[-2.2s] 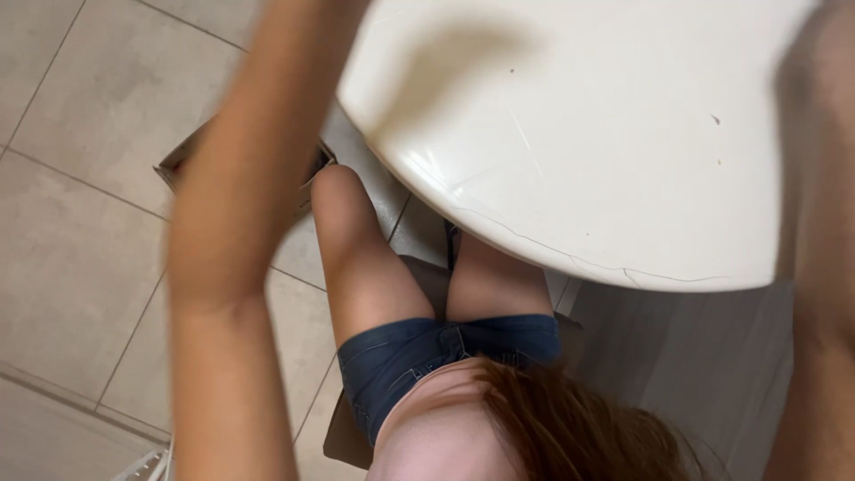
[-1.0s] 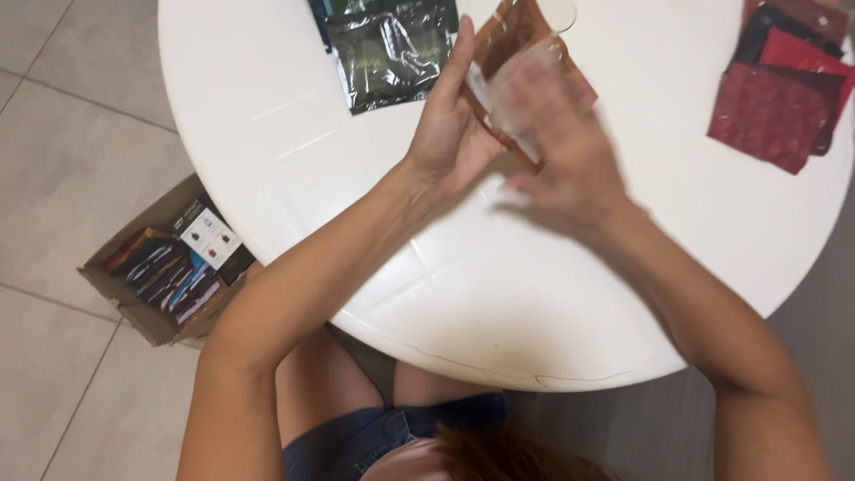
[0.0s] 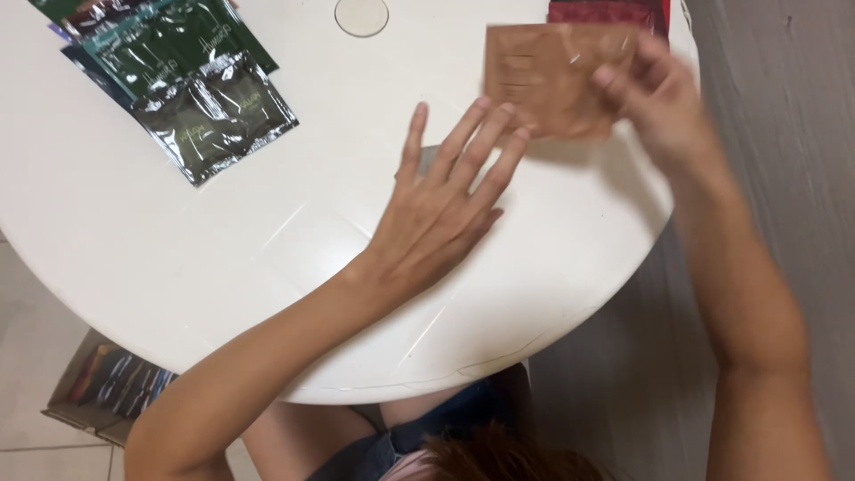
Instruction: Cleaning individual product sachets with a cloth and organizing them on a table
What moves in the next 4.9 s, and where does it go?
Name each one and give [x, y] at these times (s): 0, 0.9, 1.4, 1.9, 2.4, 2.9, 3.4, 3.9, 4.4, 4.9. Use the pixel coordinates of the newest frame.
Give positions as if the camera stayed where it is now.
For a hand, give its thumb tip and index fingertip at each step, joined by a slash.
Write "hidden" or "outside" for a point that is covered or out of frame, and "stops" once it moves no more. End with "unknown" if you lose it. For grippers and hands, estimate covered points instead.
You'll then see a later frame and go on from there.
small beige cloth: [430, 160] [430, 160] [430, 160] [427, 173] [411, 42] [267, 67] [308, 113] [463, 26] [334, 128] [388, 107]
tan brown sachet: [558, 80] [592, 55] [559, 73] stops
dark olive sachet: [216, 120] [216, 120] [257, 97] [259, 84] [331, 102] [286, 111] [275, 74] [388, 135] [361, 114] [359, 138]
left hand: [499, 192]/[519, 133] [374, 234]/[359, 197] [279, 130]/[215, 61] [232, 91]/[207, 45] [318, 111]/[320, 93] [258, 103]/[289, 79] [249, 83]/[280, 80] [401, 216]/[381, 131] [379, 221]/[380, 173] [376, 218]/[382, 177]
right hand: [595, 76]/[605, 64] [557, 47]/outside [409, 144]/[411, 125] [435, 146]/[426, 143] [427, 49]/[435, 16] [309, 162]/[291, 68] [339, 121]/[325, 117] [464, 8]/[473, 8] [369, 159]/[328, 140] [412, 171]/[385, 123]

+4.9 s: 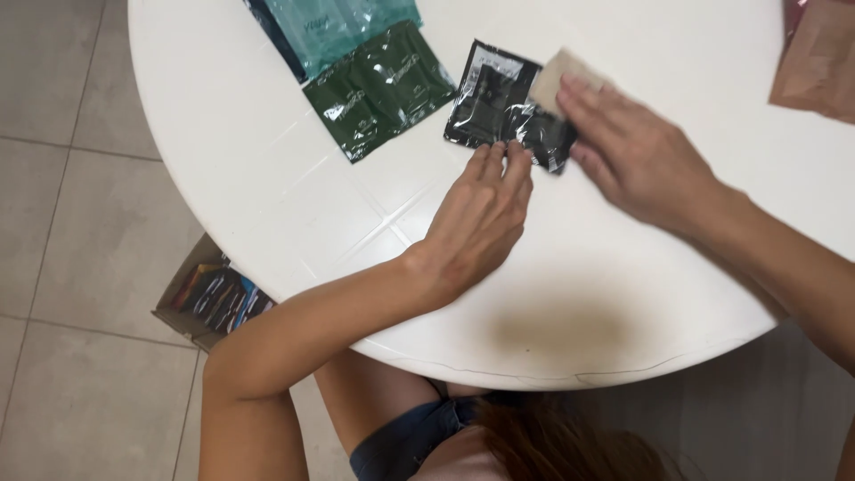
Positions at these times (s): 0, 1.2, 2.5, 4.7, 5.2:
small beige cloth: [564, 80] [617, 144] [617, 144] [617, 144] [591, 138]
tan brown sachet: [818, 64] outside [689, 284] hidden hidden
dark olive sachet: [510, 110] [642, 245] [632, 247] hidden [798, 79]
maroon sachet: outside outside [634, 203] hidden hidden
left hand: [513, 199]/[526, 156] [608, 246]/[614, 208] [605, 237]/[630, 245] [618, 391]/[634, 302] [379, 156]/[372, 128]
right hand: [570, 156]/[554, 97] outside [634, 304]/[668, 171] unknown

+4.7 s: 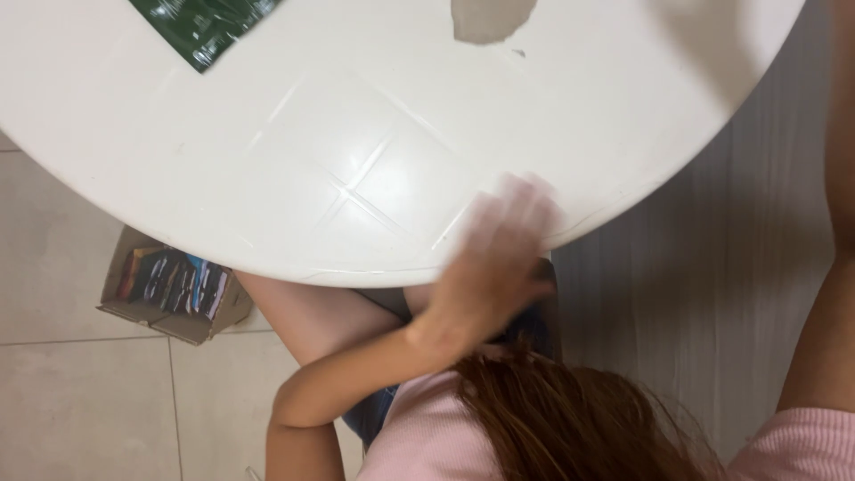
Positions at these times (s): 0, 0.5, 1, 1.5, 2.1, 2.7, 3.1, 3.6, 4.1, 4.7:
small beige cloth: [490, 17] [470, 19] outside [358, 153] [437, 79] [316, 100] outside outside [319, 142] [347, 113]
green Humor sachet: [207, 24] outside [358, 136] [344, 122] [371, 136] [390, 150] [394, 160] [345, 125] [373, 151] [250, 121]
left hand: [552, 291]/[551, 199] [218, 81]/[192, 44] [399, 249]/[354, 213] [396, 267]/[381, 220] [383, 262]/[374, 216] [397, 259]/[366, 194] [429, 242]/[377, 154] [208, 161]/[249, 116] [292, 161]/[323, 134] [176, 176]/[217, 123]

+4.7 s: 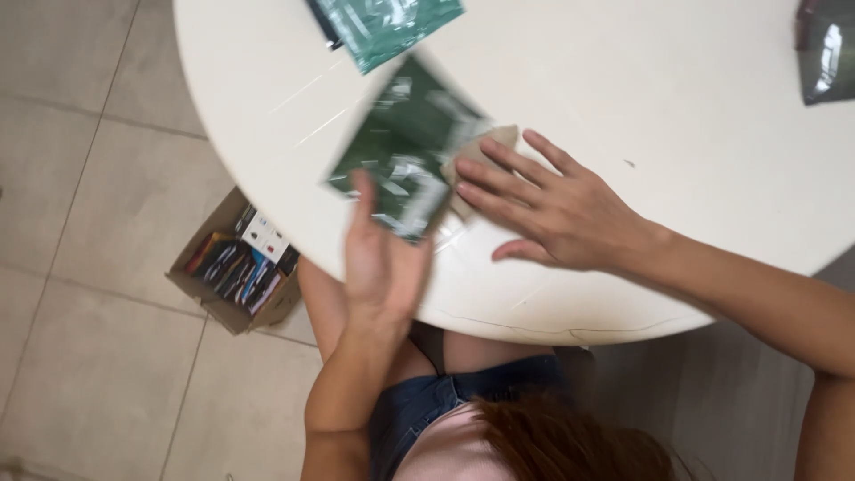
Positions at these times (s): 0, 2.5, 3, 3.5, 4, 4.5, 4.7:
small beige cloth: [481, 160] [496, 144] [530, 170] [551, 19] [493, 37] [520, 95] [596, 17]
green Humor sachet: [405, 147] hidden [821, 40] stops
teal sachet: [390, 24] outside [515, 76] [514, 81] [495, 85] [509, 80] [524, 72]
left hand: [359, 174]/[395, 143] [424, 41]/outside [489, 78]/[510, 77] [513, 100]/[505, 14] [468, 98]/[443, 59] [456, 86]/[480, 33] [522, 104]/[528, 26]
right hand: [488, 262]/[457, 189] [707, 109]/[726, 62] [558, 188]/[557, 178] [573, 20]/[584, 9] [515, 79]/[493, 48] [542, 68]/[521, 69] [607, 21]/[594, 13]

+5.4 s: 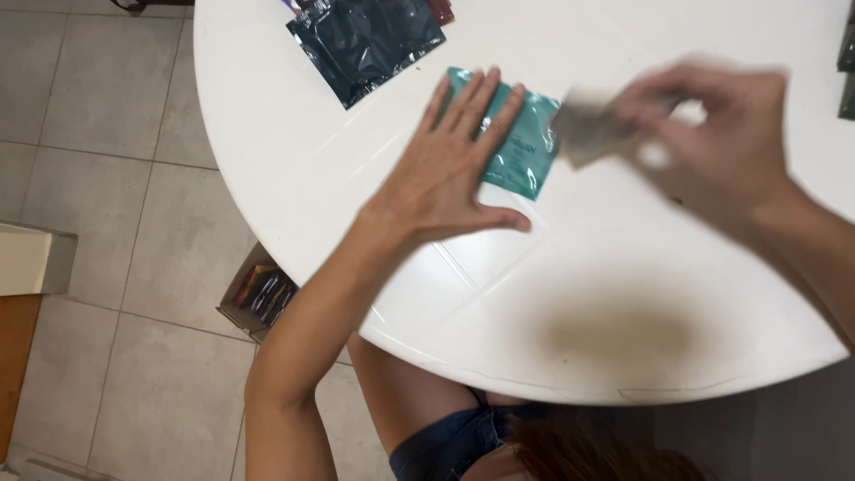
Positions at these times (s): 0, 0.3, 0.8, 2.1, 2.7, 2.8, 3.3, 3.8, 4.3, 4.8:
small beige cloth: [590, 127] [617, 87] [471, 23] [456, 111] [481, 108] [511, 145] [511, 131] [558, 135] [446, 210] [412, 265]
teal sachet: [508, 136] [511, 140] [479, 113] [598, 159] outside outside stops
navy blue sachet: [366, 43] [366, 43] [366, 43] [366, 43] [366, 43] [366, 43] [372, 61] [416, 233] [417, 258] [402, 252]
left hand: [538, 232]/[523, 87] [485, 171]/[519, 92] [453, 76]/[526, 58] [599, 256]/[599, 119] [486, 134]/[509, 122] [501, 129]/[517, 122] [434, 92]/[429, 75] [524, 315]/[479, 250] [526, 359]/[475, 278] [511, 348]/[474, 284]
right hand: [630, 110]/[625, 105] [639, 63]/[649, 55] [507, 101]/[479, 42] [675, 154]/[657, 155] outside [748, 90]/[779, 57] [540, 138]/[541, 133] [590, 106]/[607, 98] [483, 187]/[486, 188] [476, 231]/[449, 254]

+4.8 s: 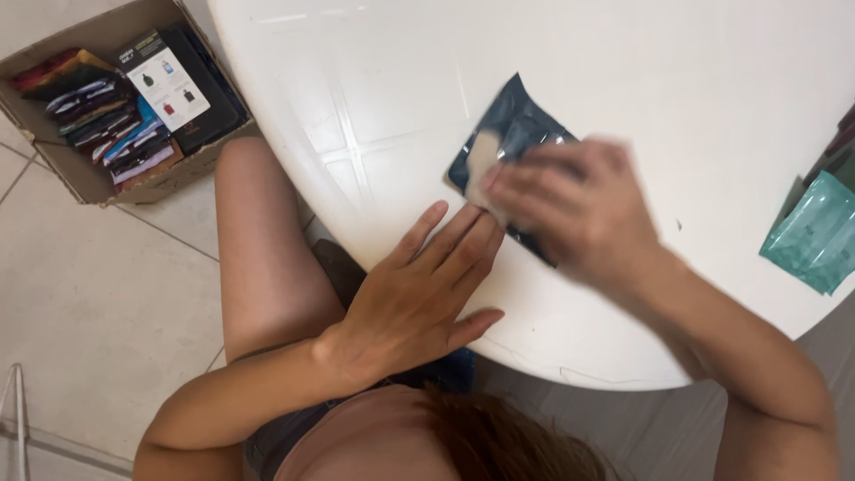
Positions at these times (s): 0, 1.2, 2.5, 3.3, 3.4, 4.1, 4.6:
small beige cloth: [486, 168] [653, 106] [842, 182] [676, 183] [681, 195] [685, 214] [685, 214]
navy blue sachet: [518, 147] [528, 176] [558, 192] [570, 256] [584, 241] [676, 315] outside
left hand: [507, 304]/[504, 222] [496, 297]/[507, 223] [538, 227]/[549, 185] [531, 201]/[590, 146] [552, 187]/[627, 129] [632, 382]/[652, 209] [636, 349]/[689, 296]
right hand: [535, 166]/[496, 176] [682, 149]/[670, 102] outside [594, 272]/[617, 219] [592, 286]/[603, 246] [781, 409]/[698, 242] outside

